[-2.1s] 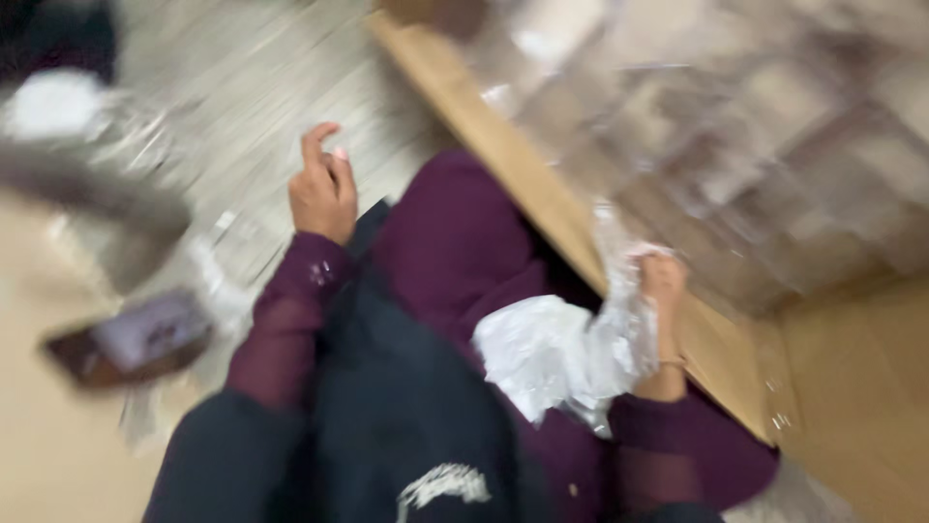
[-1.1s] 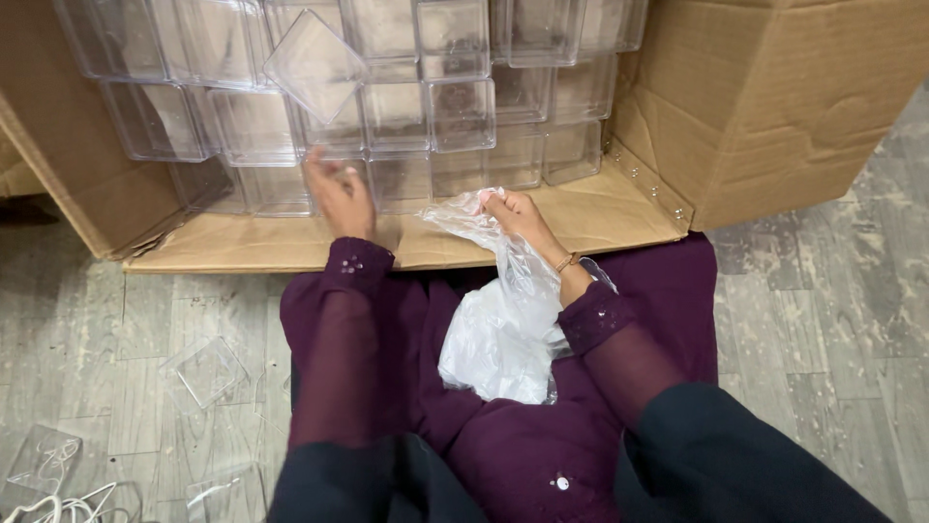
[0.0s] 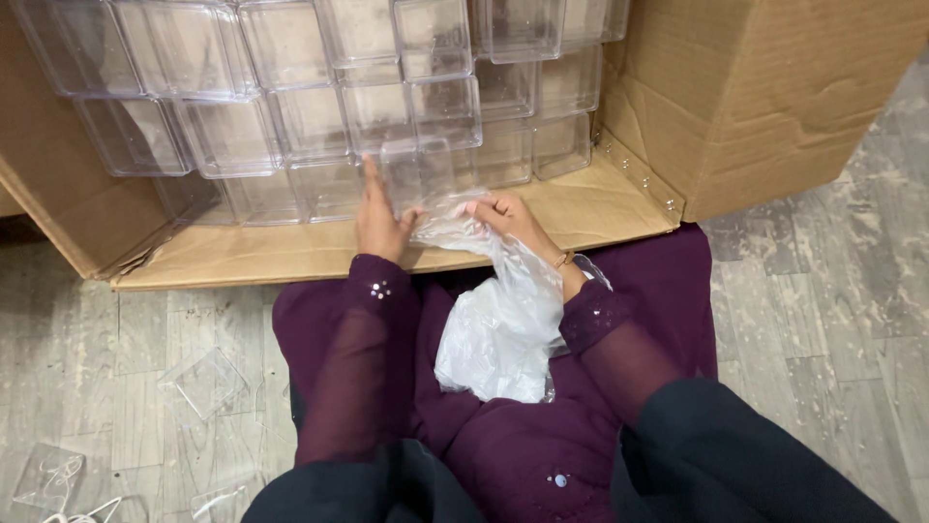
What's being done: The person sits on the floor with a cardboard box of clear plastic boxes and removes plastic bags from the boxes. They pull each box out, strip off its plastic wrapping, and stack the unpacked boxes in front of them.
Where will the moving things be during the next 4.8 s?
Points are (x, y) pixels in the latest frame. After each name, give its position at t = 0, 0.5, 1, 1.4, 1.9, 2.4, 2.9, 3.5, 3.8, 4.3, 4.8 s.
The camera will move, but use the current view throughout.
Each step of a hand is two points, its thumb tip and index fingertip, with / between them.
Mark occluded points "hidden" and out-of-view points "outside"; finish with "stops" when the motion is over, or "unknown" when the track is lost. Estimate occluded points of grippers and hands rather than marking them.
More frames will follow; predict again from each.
thin translucent plastic bag: (501, 250) (507, 238) (508, 238) (476, 241) (478, 237) (502, 224) (487, 208) (483, 217) (506, 235) (754, 336) hidden
clear plastic box: (418, 182) (445, 189) (446, 183) (446, 183) (446, 183) (446, 183) (446, 183) (469, 209) (486, 222) (755, 340) hidden
left hand: (416, 212)/(359, 154) (403, 192)/(392, 168) (442, 207)/(439, 179) (443, 206)/(450, 202) (445, 207)/(450, 199) (444, 199)/(436, 210) (427, 170)/(428, 165) (435, 160)/(434, 161) (452, 165)/(452, 166) (448, 192)/(448, 194) (443, 182)/(446, 185)
right hand: (471, 208)/(459, 216) (488, 190)/(474, 198) (499, 181)/(478, 187) (484, 199)/(472, 175) (496, 182)/(477, 182) (545, 161)/(542, 172) (497, 159)/(492, 158) (489, 167)/(471, 176) (515, 208)/(493, 179) (801, 364)/(792, 363) (717, 247)/(721, 239)

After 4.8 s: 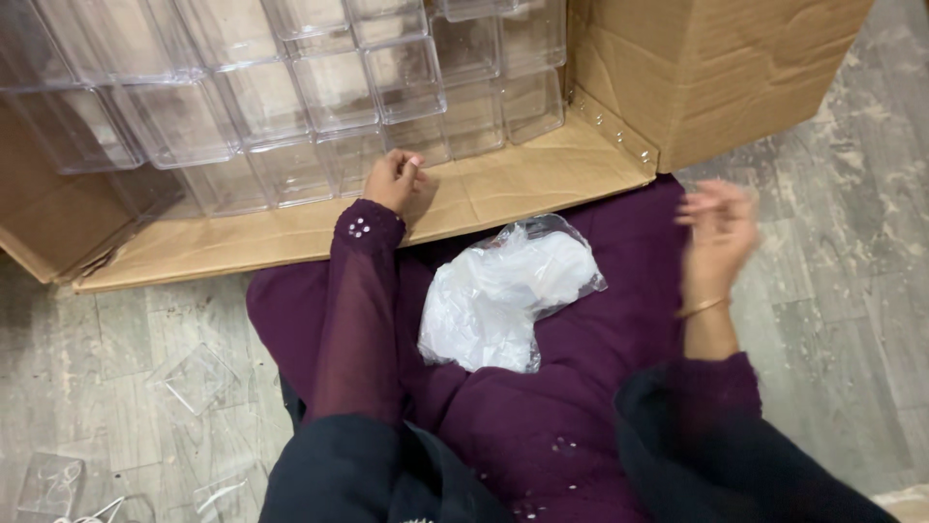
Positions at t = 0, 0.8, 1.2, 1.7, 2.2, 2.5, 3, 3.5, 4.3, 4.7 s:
clear plastic box: (177, 125) (177, 125) (181, 108) (319, 110) (418, 151) (426, 162) (419, 153) stops
clear plastic box: hidden hidden hidden (211, 113) (211, 113) (211, 113) (211, 113) (247, 111) (480, 142) (480, 136)
clear plastic box: hidden hidden hidden (138, 188) (138, 188) (138, 188) (138, 188) (138, 188) (155, 200) (287, 169)
clear plastic box: (80, 131) (80, 131) (80, 131) (80, 131) (80, 131) (80, 131) (80, 131) (80, 131) (80, 131) (259, 101)
left hand: (419, 154)/(422, 157) (310, 145)/(217, 141) (169, 111)/(142, 127) (302, 138)/(278, 116) (399, 158)/(404, 134) (404, 149)/(410, 132) (395, 147)/(388, 129) (298, 131)/(198, 76) (205, 174)/(62, 170) (339, 171)/(244, 134)
right hand: (703, 192)/(706, 183) (572, 224)/(562, 205) (566, 194)/(559, 179) (550, 176)/(552, 166) (542, 173)/(547, 166) (542, 172)/(547, 167) (542, 173)/(545, 169) (540, 171)/(544, 168) (494, 153)/(514, 123) (505, 130)/(519, 102)

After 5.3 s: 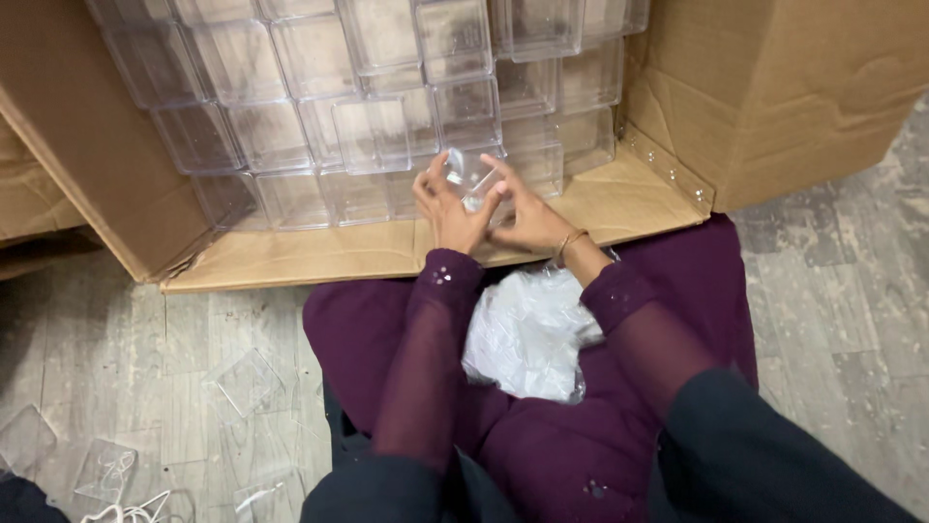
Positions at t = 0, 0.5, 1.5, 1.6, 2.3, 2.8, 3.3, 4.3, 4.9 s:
clear packet of white bags: (531, 331) (531, 331) (531, 331) (531, 331) (553, 316) (554, 308) (557, 297) (623, 276) (531, 303)
clear plastic box: (470, 177) (597, 143) stops
clear plastic box: (372, 134) (341, 132) (478, 186) stops
left hand: (505, 191)/(444, 149) (393, 154)/(306, 135) (473, 202)/(439, 184) (471, 195)/(436, 176) (524, 335)/(532, 266) (515, 289)/(525, 252) (504, 288)/(530, 286) (518, 312)/(530, 305) (462, 287)/(444, 287)
right hand: (489, 227)/(488, 158) (610, 142)/(625, 114) (652, 203)/(653, 193) (639, 247)/(641, 238) (605, 295)/(605, 287) (644, 176)/(652, 146) (578, 282)/(573, 288) (658, 304)/(639, 268) (621, 258)/(622, 239)

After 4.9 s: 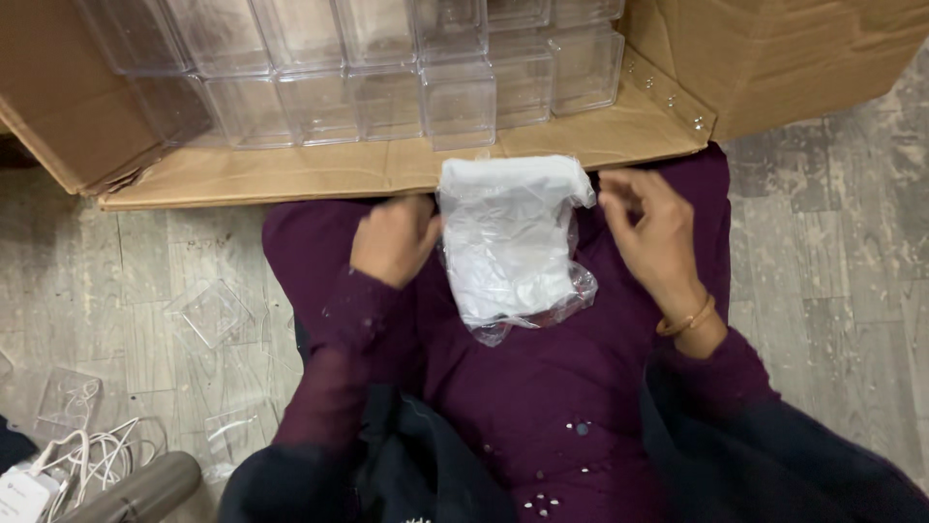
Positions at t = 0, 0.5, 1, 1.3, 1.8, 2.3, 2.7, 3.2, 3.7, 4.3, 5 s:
clear packet of white bags: (511, 244) (516, 246) (515, 246) (517, 246) (513, 251) (529, 263) stops
bunch of white plastic bags: hidden hidden hidden hidden (505, 188) (507, 112) (478, 201) (465, 191) (471, 203) (475, 215) (456, 195)
thin translucent plastic bag: hidden hidden hidden hidden hidden hidden hidden hidden hidden (487, 137) (465, 114)
left hand: (441, 225)/(421, 225) (499, 202)/(462, 124) (496, 213)/(459, 116) (495, 215)/(461, 114) (500, 220)/(509, 156) (460, 191)/(446, 204) (430, 139)/(427, 123) (432, 118)/(442, 113) (434, 107)/(438, 101) (449, 108)/(458, 127) (420, 94)/(410, 90)
right hand: (605, 196)/(609, 176) (540, 190)/(530, 175) (518, 199)/(518, 193) (516, 196)/(512, 183) (531, 169)/(539, 161) outside (473, 106)/(476, 104) (493, 120)/(488, 118) (500, 114)/(494, 112) (514, 96)/(503, 101) (502, 75)/(493, 68)

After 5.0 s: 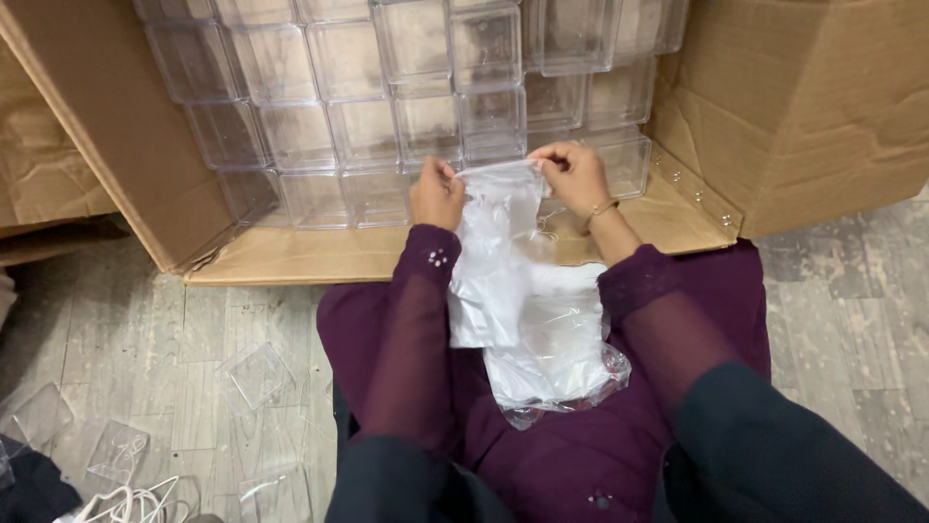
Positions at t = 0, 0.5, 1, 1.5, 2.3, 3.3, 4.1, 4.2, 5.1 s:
clear plastic box: (559, 145) (559, 145) (559, 145) (559, 145) (559, 145) (559, 145) (559, 145) (550, 210) (803, 274)
clear plastic box: (499, 196) (526, 222) (512, 277) (836, 358) hidden hidden hidden hidden hidden
bunch of white plastic bags: (491, 269) (491, 293) (469, 293) (507, 283) (507, 279) (513, 302) (524, 308) (518, 310) (487, 272)
thin translucent plastic bag: (501, 196) (529, 220) (511, 251) (834, 354) hidden hidden hidden hidden hidden
thin translucent plastic bag: hidden hidden hidden hidden hidden (557, 226) (556, 221) (552, 230) (808, 261)
left hand: (461, 177)/(452, 174) (474, 187)/(478, 192) (507, 169)/(500, 168) (490, 197)/(478, 157) (486, 191)/(486, 170) (509, 200)/(517, 207) (502, 184)/(509, 177) (487, 183)/(497, 186) (452, 179)/(458, 168)
right hand: (536, 164)/(529, 158) (540, 187)/(536, 191) (519, 218)/(505, 216) (840, 359)/(816, 366) (519, 199)/(518, 198) (626, 169)/(614, 201) (596, 176)/(595, 169) (580, 176)/(572, 181) (868, 258)/(840, 233)

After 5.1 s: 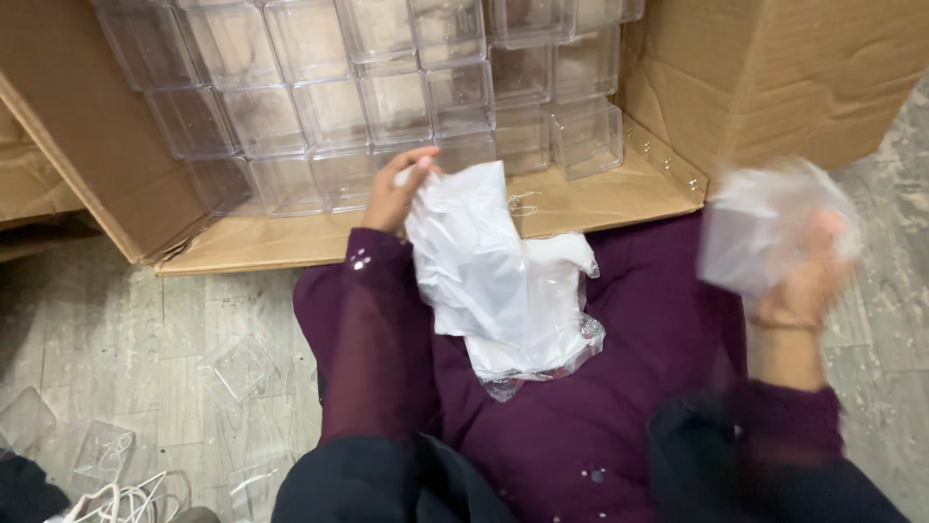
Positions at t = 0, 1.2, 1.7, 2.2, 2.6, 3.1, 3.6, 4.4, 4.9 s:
clear plastic box: (467, 157) (467, 157) (467, 157) (467, 157) (490, 181) (462, 313) (813, 284) hidden hidden
bunch of white plastic bags: (467, 254) (495, 273) (481, 269) (483, 261) (462, 281) (423, 310) (399, 282) (445, 274) (453, 281)
thin translucent plastic bag: hidden hidden (492, 205) (474, 179) (496, 189) (460, 252) (812, 280) hidden hidden
left hand: (427, 161)/(433, 151) (463, 172)/(465, 172) (429, 176)/(438, 192) (434, 170)/(435, 155) (432, 181)/(438, 186) (445, 140)/(441, 135) (361, 173)/(379, 182) (392, 153)/(425, 164) (426, 183)/(428, 186)
right hand: (832, 218)/(806, 196) (510, 182)/(503, 179) (519, 171)/(523, 194) (507, 153)/(506, 146) (512, 148)/(501, 163) (490, 236)/(431, 211) (897, 288)/(883, 287) (460, 194)/(456, 173) (469, 163)/(466, 165)

